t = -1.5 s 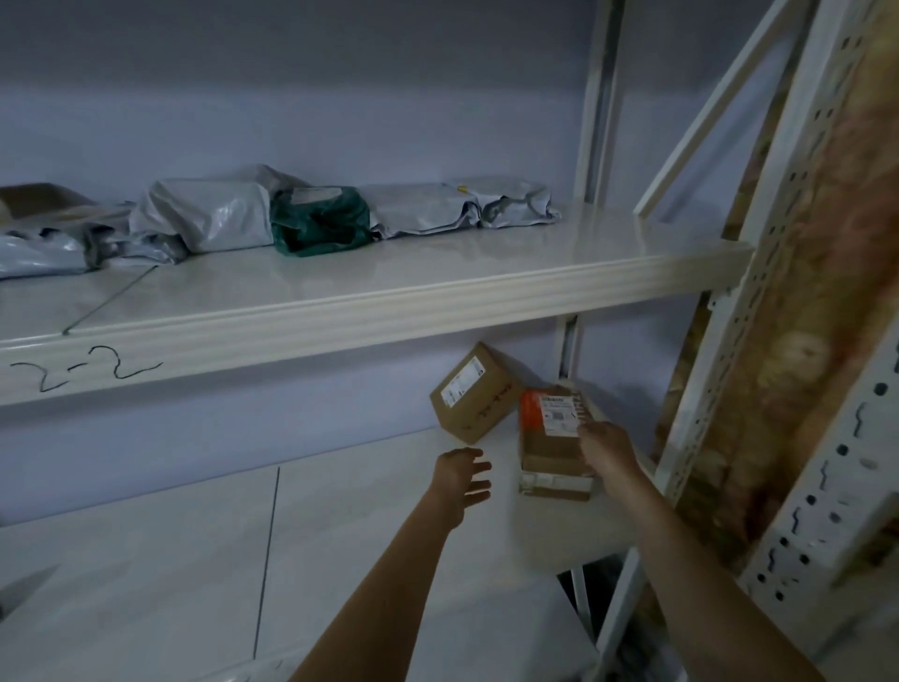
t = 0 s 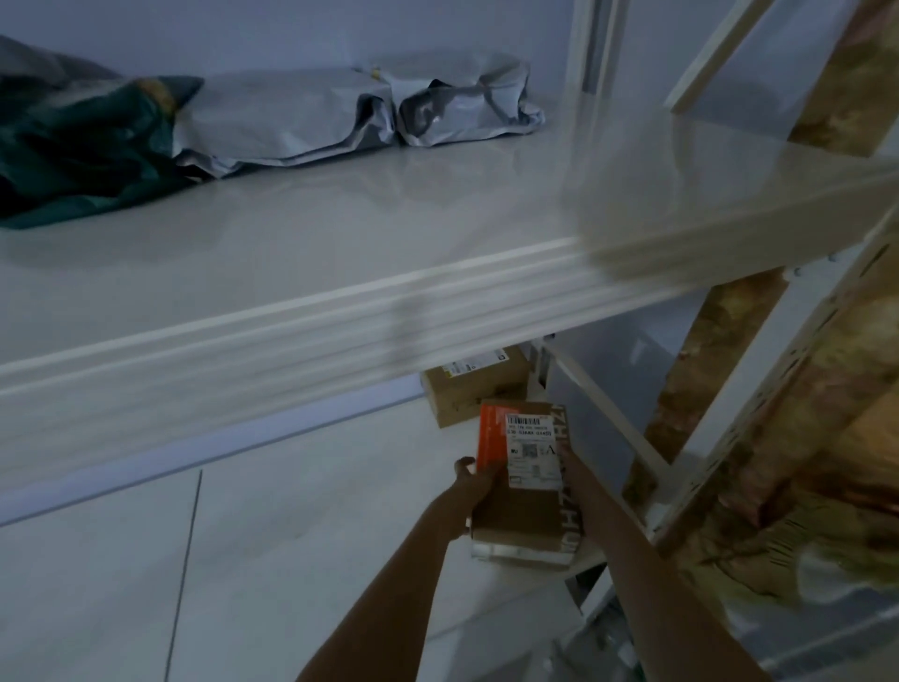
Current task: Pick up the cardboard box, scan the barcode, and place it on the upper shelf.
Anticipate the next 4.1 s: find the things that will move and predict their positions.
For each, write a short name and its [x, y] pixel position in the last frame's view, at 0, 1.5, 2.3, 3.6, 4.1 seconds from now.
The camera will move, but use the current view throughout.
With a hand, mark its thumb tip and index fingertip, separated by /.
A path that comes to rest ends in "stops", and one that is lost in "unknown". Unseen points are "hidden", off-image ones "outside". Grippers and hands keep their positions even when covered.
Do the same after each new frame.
cardboard box with orange corner: [525, 481] outside outside outside outside
left hand: [505, 452]/[479, 465] outside outside outside outside
right hand: [555, 441]/[551, 463] outside outside outside outside

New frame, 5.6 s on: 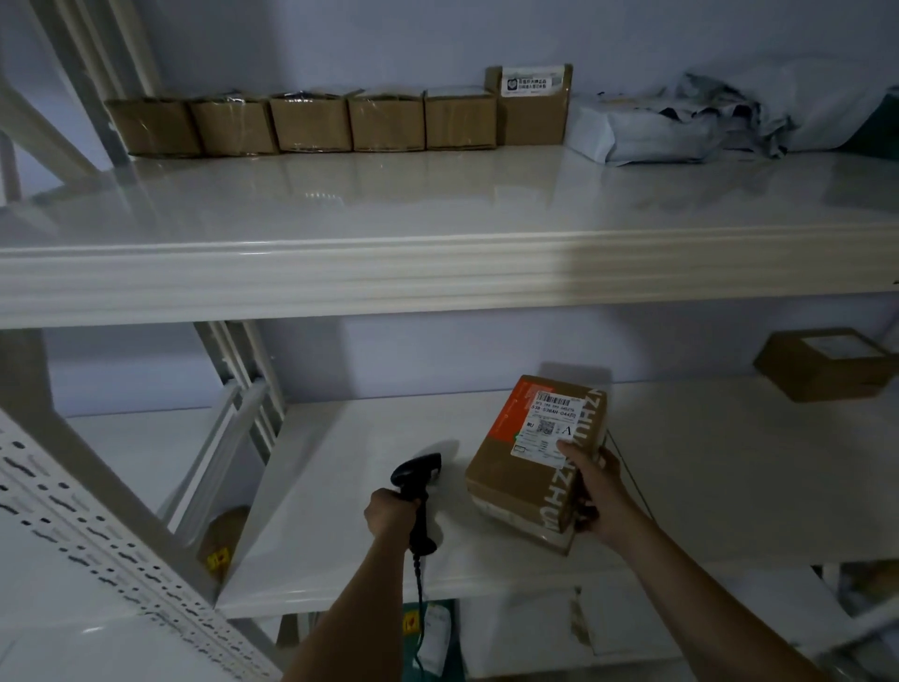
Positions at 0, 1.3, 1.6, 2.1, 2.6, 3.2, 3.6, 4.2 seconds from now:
cardboard box with orange corner: [539, 460] outside outside outside outside outside outside outside
left hand: [417, 502]/[409, 511] outside outside outside outside outside outside outside
right hand: [552, 445]/[575, 447] outside outside outside outside outside outside outside

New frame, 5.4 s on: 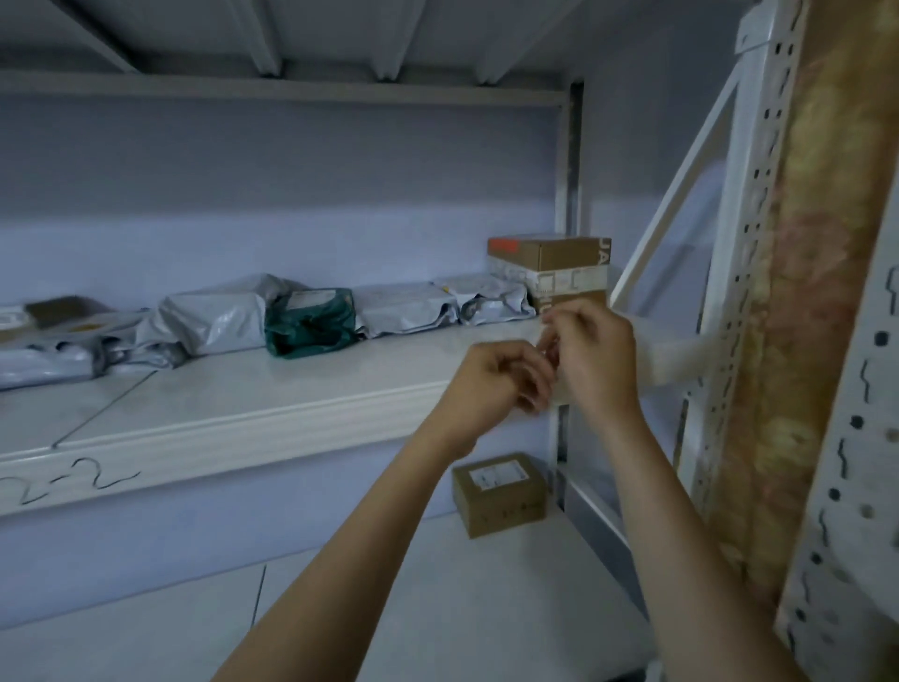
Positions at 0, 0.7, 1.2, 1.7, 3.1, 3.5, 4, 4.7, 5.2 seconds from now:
plain cardboard box with white label: [499, 494] [499, 494] [501, 504] [506, 517] [159, 679] outside [68, 650] [103, 658] outside
left hand: [516, 390]/[547, 385] [426, 498]/[440, 499] [450, 485]/[452, 495] [476, 498]/[472, 506] outside/[45, 643] outside outside outside outside
right hand: [559, 319]/[541, 326] [538, 476]/[533, 487] [528, 463]/[545, 465] [525, 469]/[537, 483] [158, 620]/[210, 583] outside outside/[16, 599] [19, 623]/[90, 592] outside/[65, 630]

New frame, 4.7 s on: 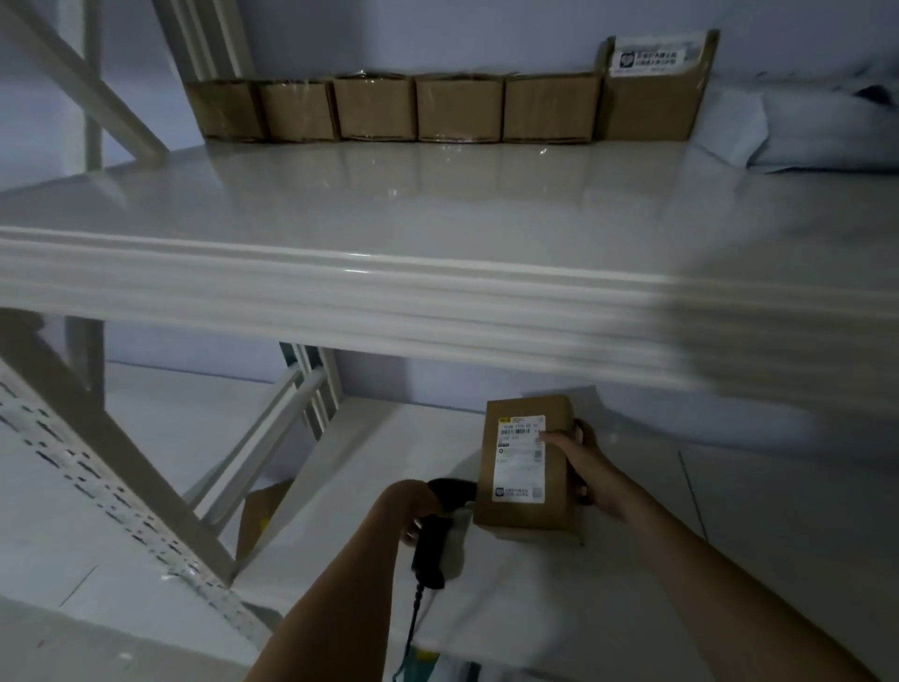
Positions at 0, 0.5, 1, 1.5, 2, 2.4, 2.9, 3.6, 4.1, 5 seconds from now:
plain cardboard box with white label: [528, 468] [512, 515] [517, 507] [503, 512] [508, 519] [512, 524] [511, 523] [516, 525] [562, 540] hidden
black corded barcode scanner: [437, 526] [406, 482] [416, 456] [427, 463] [429, 467] [429, 475] [427, 476] [414, 526] [407, 526] hidden
left hand: [448, 515]/[431, 515] [427, 478]/[428, 481] [446, 446]/[441, 453] [459, 459]/[456, 466] [461, 466]/[460, 472] [456, 475]/[456, 480] [452, 479]/[455, 481] [426, 521]/[409, 531] [481, 492]/[472, 483] outside
right hand: [538, 436]/[566, 422] [521, 479]/[597, 466] [521, 472]/[617, 449] [503, 484]/[601, 446] [508, 484]/[605, 452] [514, 487]/[609, 455] [515, 489]/[605, 454] [538, 484]/[595, 502] [611, 494]/[603, 516] unknown

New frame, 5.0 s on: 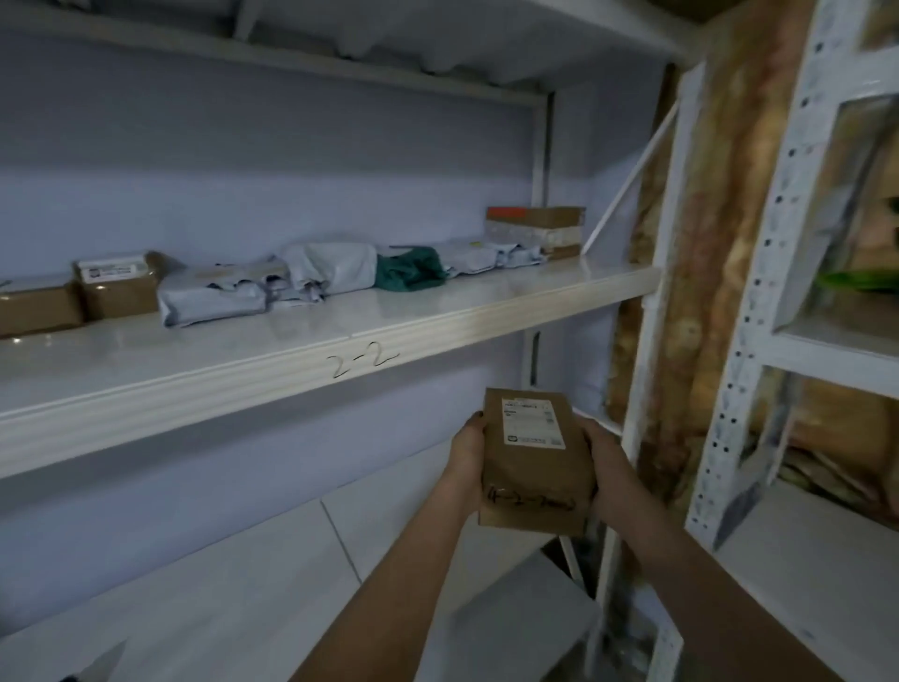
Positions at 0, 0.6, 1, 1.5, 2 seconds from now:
plain cardboard box with white label: [534, 460] [647, 262] [596, 192] [572, 171] [547, 186]
left hand: [487, 419]/[516, 423] [611, 222]/[627, 226] [571, 147]/[560, 161] [573, 170]/[550, 161] [550, 184]/[531, 182]
right hand: [573, 418]/[549, 427] [724, 220]/[682, 239] [616, 154]/[609, 160] [589, 137]/[585, 148] [569, 159]/[576, 168]

